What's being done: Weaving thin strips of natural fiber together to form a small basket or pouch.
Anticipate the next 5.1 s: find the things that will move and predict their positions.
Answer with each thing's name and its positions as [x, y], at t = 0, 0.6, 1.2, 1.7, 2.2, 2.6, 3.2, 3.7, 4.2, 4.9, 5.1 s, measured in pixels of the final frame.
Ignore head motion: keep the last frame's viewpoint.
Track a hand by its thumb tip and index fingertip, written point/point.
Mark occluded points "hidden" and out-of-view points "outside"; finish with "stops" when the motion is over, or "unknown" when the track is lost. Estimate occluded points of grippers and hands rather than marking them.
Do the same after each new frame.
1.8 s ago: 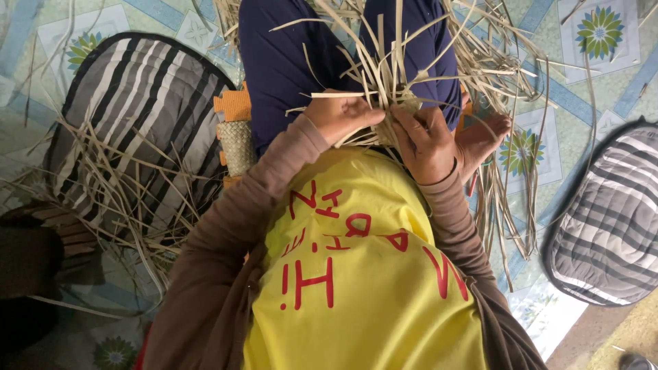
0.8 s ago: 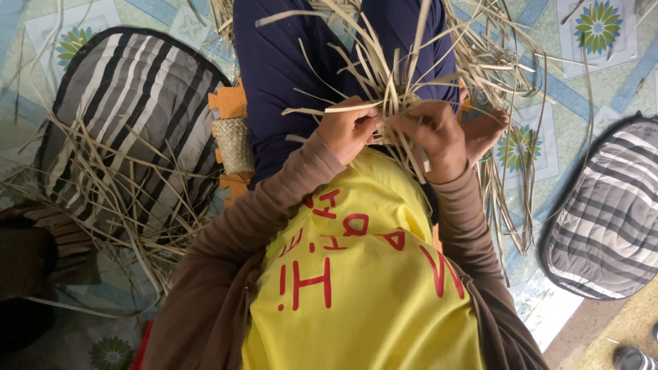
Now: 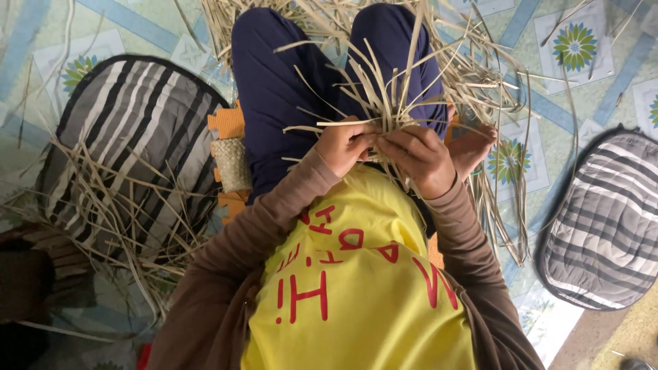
small woven fiber basket with loose strip ends: [389, 142] [386, 141] [384, 136] [385, 142] [382, 143] [384, 142] [382, 146] [385, 146] [380, 146] [376, 145] [375, 144]
left hand: [374, 137]/[379, 133] [377, 134]/[382, 134] [374, 129]/[374, 127] [379, 134]/[378, 129] [380, 135]/[373, 142] [384, 140]/[376, 141] [386, 135]/[375, 147] [392, 136]/[380, 146] [383, 140]/[376, 137] [380, 133]/[356, 137] [389, 136]/[367, 147]
right hand: [384, 148]/[380, 141] [380, 130]/[387, 123] [383, 147]/[380, 144] [388, 126]/[396, 125] [397, 139]/[387, 135] [392, 125]/[395, 121] [391, 148]/[386, 146] [397, 128]/[394, 126] [401, 124]/[409, 135] [392, 142]/[390, 142] [392, 143]/[390, 144]

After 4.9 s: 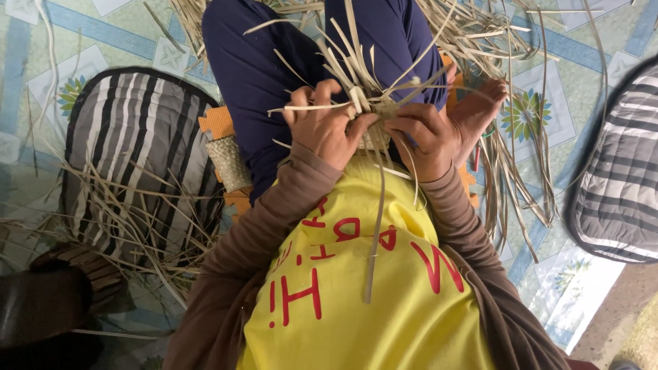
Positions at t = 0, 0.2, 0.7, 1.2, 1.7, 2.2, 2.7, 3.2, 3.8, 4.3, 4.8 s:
small woven fiber basket with loose strip ends: [372, 124] [371, 123] [358, 106] [353, 74] [358, 76] [359, 63] [363, 54] [372, 49] [378, 35] [393, 9] [383, 18]
left hand: [375, 111]/[350, 118] [384, 112]/[364, 127] [361, 88]/[353, 111] [340, 57]/[337, 43] [347, 63]/[341, 47] [338, 44]/[335, 33] [326, 39]/[336, 42] [341, 46]/[343, 25] [379, 86]/[355, 37] [407, 67]/[404, 31] [409, 64]/[400, 54]
right hand: [389, 119]/[385, 120] [388, 120]/[385, 122] [405, 107]/[412, 113] [397, 98]/[401, 85] [388, 100]/[391, 78] [395, 92]/[398, 85] [374, 106]/[381, 101] [379, 96]/[386, 93] [396, 81]/[400, 80] [409, 69]/[409, 68] [399, 81]/[398, 83]

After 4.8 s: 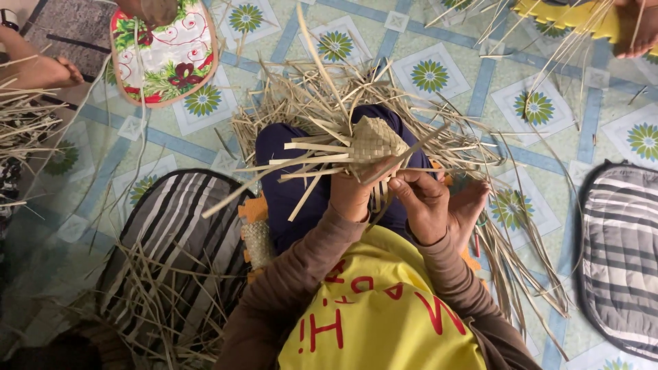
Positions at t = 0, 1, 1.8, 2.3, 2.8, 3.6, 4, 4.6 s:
small woven fiber basket with loose strip ends: [375, 146] [390, 165] [382, 159] [381, 154] [378, 157] [393, 169] [394, 176] [389, 177]
left hand: [396, 170]/[389, 165] [415, 193]/[400, 171] [384, 179]/[381, 167] [408, 178]/[397, 174] [405, 174]/[393, 173] [402, 209]/[399, 192] [399, 210]/[401, 203] [391, 198]/[396, 192]
right hand: [391, 181]/[391, 183] [427, 173]/[433, 169] [420, 193]/[424, 189] [392, 189]/[397, 185] [388, 197]/[394, 195] [425, 187]/[431, 185] [424, 195]/[427, 187] [422, 187]/[422, 179]

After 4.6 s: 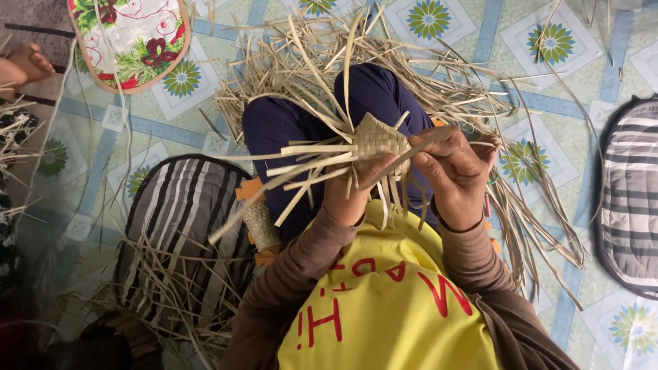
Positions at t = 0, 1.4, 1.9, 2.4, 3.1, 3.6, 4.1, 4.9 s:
small woven fiber basket with loose strip ends: [378, 145] [385, 221] [384, 221] [384, 218] [380, 173] [378, 167] [377, 164] [365, 145]
left hand: [383, 169]/[389, 160] [386, 237]/[390, 224] [388, 238]/[396, 211] [389, 235]/[396, 212] [375, 185]/[377, 152] [377, 192]/[382, 158] [375, 189]/[384, 177] [370, 165]/[367, 152]
right hand: [416, 154]/[415, 144] [399, 208]/[397, 194] [389, 196]/[392, 190] [387, 192]/[391, 187] [411, 184]/[412, 176] [398, 188]/[405, 174] [405, 177]/[406, 165] [388, 179]/[393, 172]

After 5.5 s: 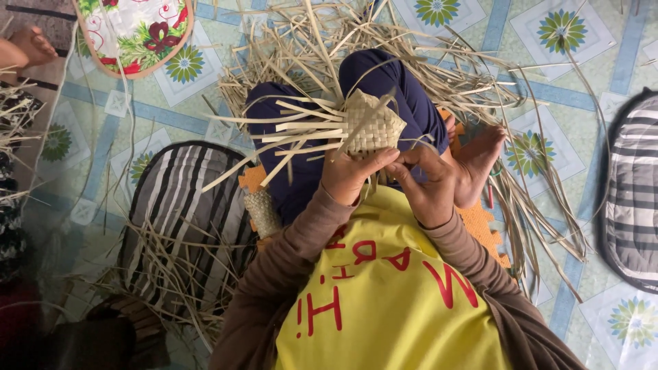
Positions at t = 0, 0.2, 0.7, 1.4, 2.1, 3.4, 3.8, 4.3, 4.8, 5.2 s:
small woven fiber basket with loose strip ends: [371, 124] [372, 123] [373, 121] [378, 119] [377, 125] [385, 145] [378, 145] [384, 144] [384, 153] [355, 156]
left hand: [403, 156]/[390, 149] [409, 150]/[389, 146] [392, 140]/[381, 133] [386, 158]/[362, 121] [394, 155]/[367, 117] [393, 184]/[387, 147] [366, 182]/[373, 156] [365, 187]/[373, 157] [377, 196]/[379, 158] [357, 191]/[365, 153]
right hand: [389, 163]/[394, 163] [385, 163]/[391, 165] [385, 166]/[392, 168] [391, 162]/[398, 164] [414, 147]/[409, 160] [414, 158]/[406, 142] [433, 161]/[432, 131] [400, 174]/[424, 122] [389, 190]/[418, 139] [426, 185]/[448, 160]

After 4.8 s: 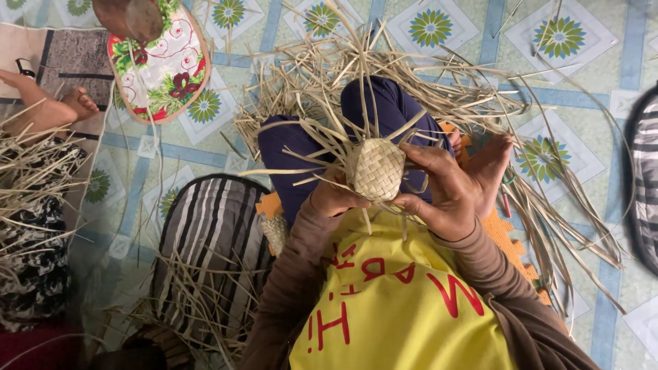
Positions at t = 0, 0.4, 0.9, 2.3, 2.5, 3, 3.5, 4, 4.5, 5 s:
small woven fiber basket with loose strip ends: [375, 169] [356, 174] [339, 142] [375, 158] [392, 176] [391, 182] [385, 180] [378, 183] [379, 178] [381, 178]
left hand: [374, 209]/[371, 173] [362, 207]/[365, 170] [338, 177]/[335, 158] [381, 166]/[382, 156] [400, 189]/[394, 175] [387, 197]/[384, 176] [373, 184]/[375, 179] [376, 185]/[373, 181] [379, 182]/[375, 180] [377, 181]/[370, 184]
right hand: [385, 203]/[406, 153] [420, 194]/[438, 169] [422, 188]/[429, 188] [433, 164]/[432, 160] [443, 170]/[451, 153] [394, 182]/[395, 168] [386, 187]/[390, 175] [382, 188]/[382, 179] [388, 186]/[390, 181] [388, 193]/[384, 188]

